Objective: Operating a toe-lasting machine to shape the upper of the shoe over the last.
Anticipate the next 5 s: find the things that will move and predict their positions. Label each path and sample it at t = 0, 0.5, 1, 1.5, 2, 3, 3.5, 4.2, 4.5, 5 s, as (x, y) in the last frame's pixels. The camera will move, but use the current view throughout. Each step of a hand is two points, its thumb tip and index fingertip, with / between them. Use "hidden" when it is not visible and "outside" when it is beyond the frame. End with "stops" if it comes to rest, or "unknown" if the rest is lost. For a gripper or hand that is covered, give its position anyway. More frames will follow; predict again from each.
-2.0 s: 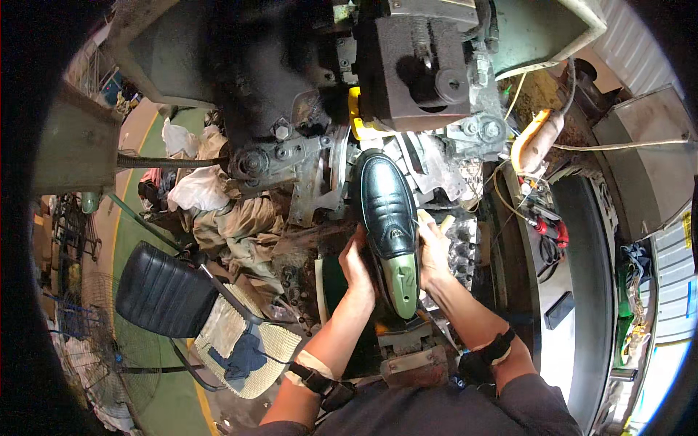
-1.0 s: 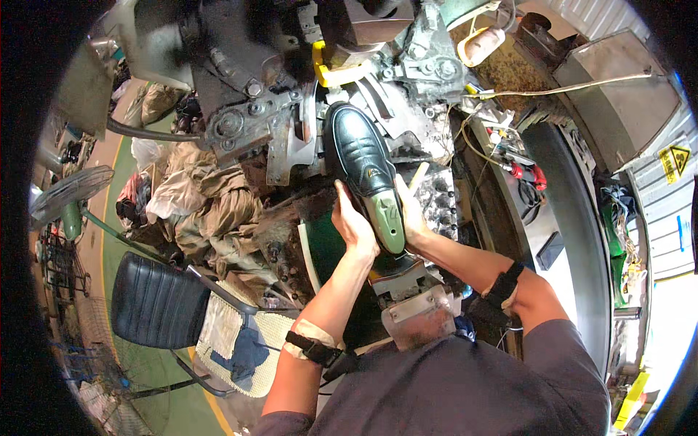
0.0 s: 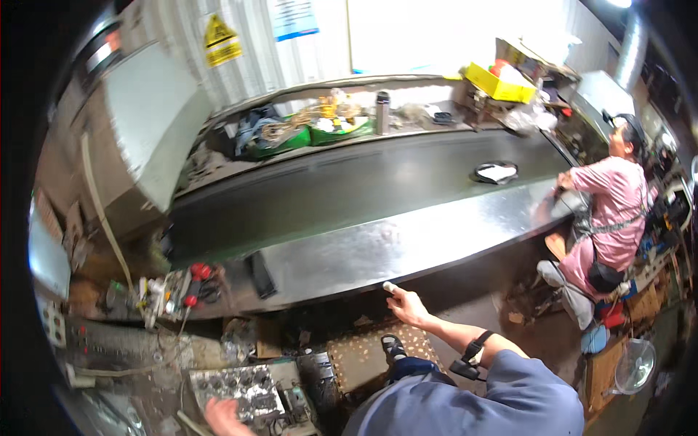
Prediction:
black loafer on green last: hidden hidden hidden outside outside outside outside (290, 360) (408, 200) (470, 166)
left hand: (224, 407)/(227, 403) (223, 400)/(206, 394) outside outside outside outside outside (241, 359)/(247, 354) (337, 346)/(325, 338) (262, 316)/(249, 312)
right hand: (388, 300)/(384, 284) (430, 246)/(435, 234) (430, 243)/(432, 238) (435, 242)/(436, 233) (438, 248)/(436, 235) outside outside (335, 345)/(321, 307) (432, 181)/(426, 188) (407, 195)/(410, 190)

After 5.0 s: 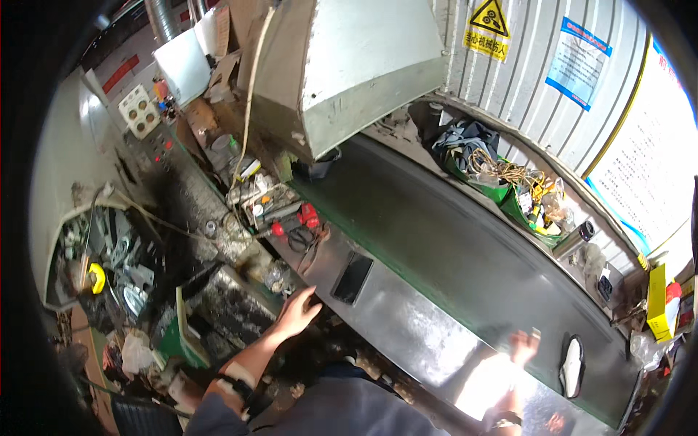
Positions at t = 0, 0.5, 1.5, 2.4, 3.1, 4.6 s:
black leather shoe upper: (318, 163) (349, 191) (446, 282) (477, 341) (422, 327) (173, 330)
green shoe last: hidden hidden hidden (427, 325) (416, 361) (181, 367)
left hand: (320, 308)/(314, 292) (331, 185)/(325, 174) (337, 164)/(331, 155) (406, 374)/(420, 374) (431, 287)/(424, 290) (132, 341)/(141, 339)
right hand: (520, 335)/(526, 332) (420, 299)/(436, 286) (456, 327)/(464, 327) (483, 386)/(481, 376) (396, 372)/(438, 363) (171, 332)/(176, 329)

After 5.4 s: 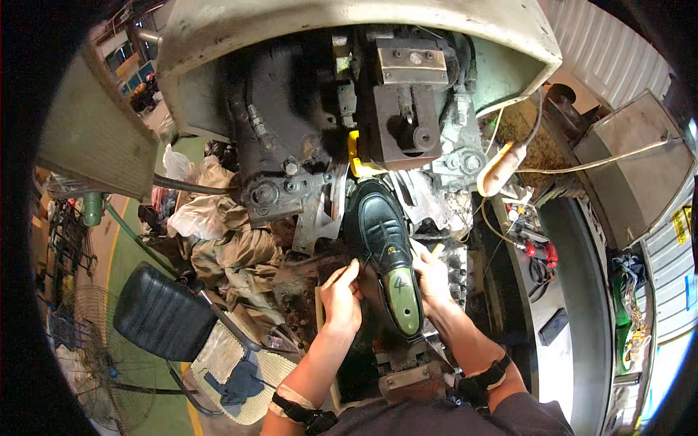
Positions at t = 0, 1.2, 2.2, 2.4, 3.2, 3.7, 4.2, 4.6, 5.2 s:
black leather shoe upper: (380, 234) (381, 239) (384, 231) (385, 230) (368, 228) (366, 233) (340, 211) hidden hidden
green shoe last: (401, 296) (399, 303) (402, 292) (404, 293) (381, 281) (364, 256) (340, 233) hidden hidden
left hand: (352, 262)/(358, 264) (305, 280)/(312, 280) (363, 260)/(373, 256) (363, 260)/(373, 260) (350, 281)/(334, 260) (384, 273)/(349, 234) (357, 243)/(327, 205) (378, 239)/(351, 217) (458, 243)/(453, 212)
right hand: (409, 252)/(407, 239) (428, 262)/(428, 253) (417, 257)/(387, 264) (419, 261)/(393, 263) (495, 335)/(502, 319) outside (487, 424)/(490, 419) outside outside

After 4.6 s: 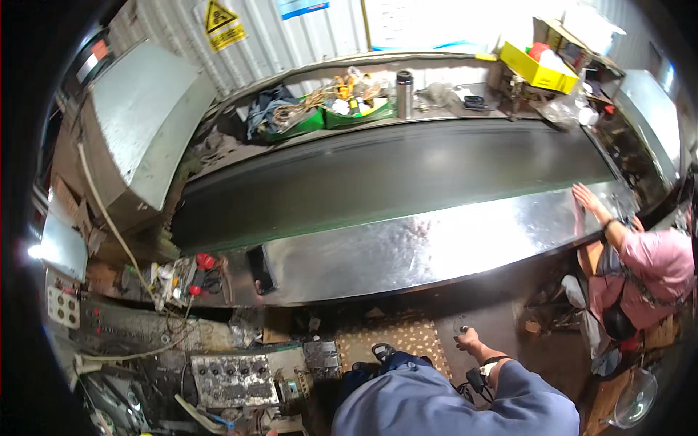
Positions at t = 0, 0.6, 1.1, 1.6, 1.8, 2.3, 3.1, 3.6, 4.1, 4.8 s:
black leather shoe upper: hidden hidden hidden outside outside outside outside (400, 238) (493, 182) (493, 182)
green shoe last: hidden hidden hidden outside outside outside outside (370, 228) (493, 183) (493, 183)
left hand: (179, 433)/outside (175, 382)/(153, 386) (183, 433)/outside outside outside outside outside/(193, 434) (314, 352)/(304, 337) (304, 385)/(296, 379) (235, 231)/(233, 226)
right hand: (453, 338)/(459, 329) (434, 334)/(438, 321) (425, 347)/(428, 338) (230, 395)/(230, 388) outside/(182, 424) outside/(169, 423) outside/(235, 424) (421, 222)/(414, 226) (445, 194)/(450, 183) (407, 260)/(414, 242)

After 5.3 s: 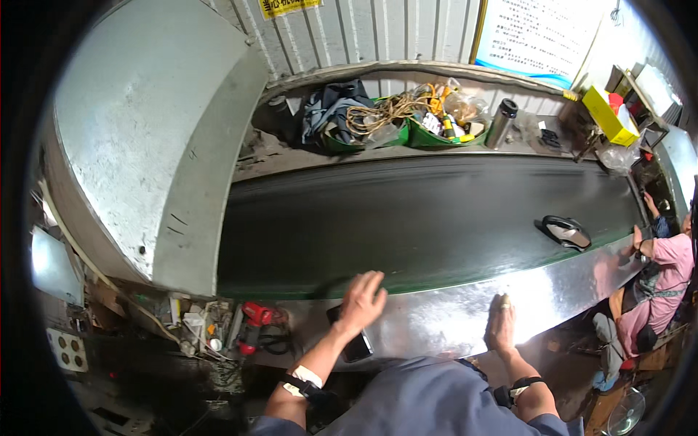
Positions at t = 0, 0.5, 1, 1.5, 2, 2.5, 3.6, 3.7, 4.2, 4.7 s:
black leather shoe upper: hidden (223, 228) (223, 228) (223, 228) (223, 228) (223, 228) (223, 228) (223, 228) (246, 257) (381, 259)
left hand: (384, 291)/(380, 276) (427, 318)/(425, 300) (420, 321)/(418, 301) (409, 320)/(409, 299) (413, 319)/(411, 299) (416, 321)/(415, 301) (372, 285)/(364, 266) (326, 272)/(328, 262) (259, 248)/(260, 245) (228, 255)/(215, 257)
right hand: (497, 315)/(507, 297) (532, 298)/(546, 283) (527, 303)/(539, 287) (524, 298)/(536, 283) (525, 297)/(536, 285) (528, 300)/(539, 286) (504, 286)/(509, 272) (471, 281)/(472, 269) (352, 270)/(363, 246) (431, 268)/(430, 260)

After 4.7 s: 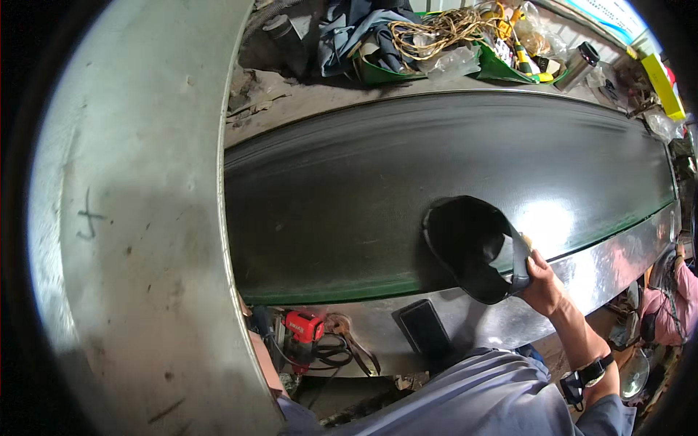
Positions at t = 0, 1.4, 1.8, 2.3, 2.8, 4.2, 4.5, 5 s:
black leather shoe upper: (476, 249) (541, 322) (538, 315) (536, 334) outside outside outside outside
green shoe last: hidden (518, 258) (541, 333) (544, 342) (516, 424) outside outside outside
left hand: (242, 238)/(226, 242) (518, 264)/(513, 267) (509, 261)/(499, 266) (509, 291)/(487, 289) outside/(418, 434) outside outside outside
right hand: (532, 258)/(519, 237) (536, 357)/(543, 348) (532, 349)/(548, 320) (541, 362)/(556, 320) (487, 423)/(470, 409) outside outside outside

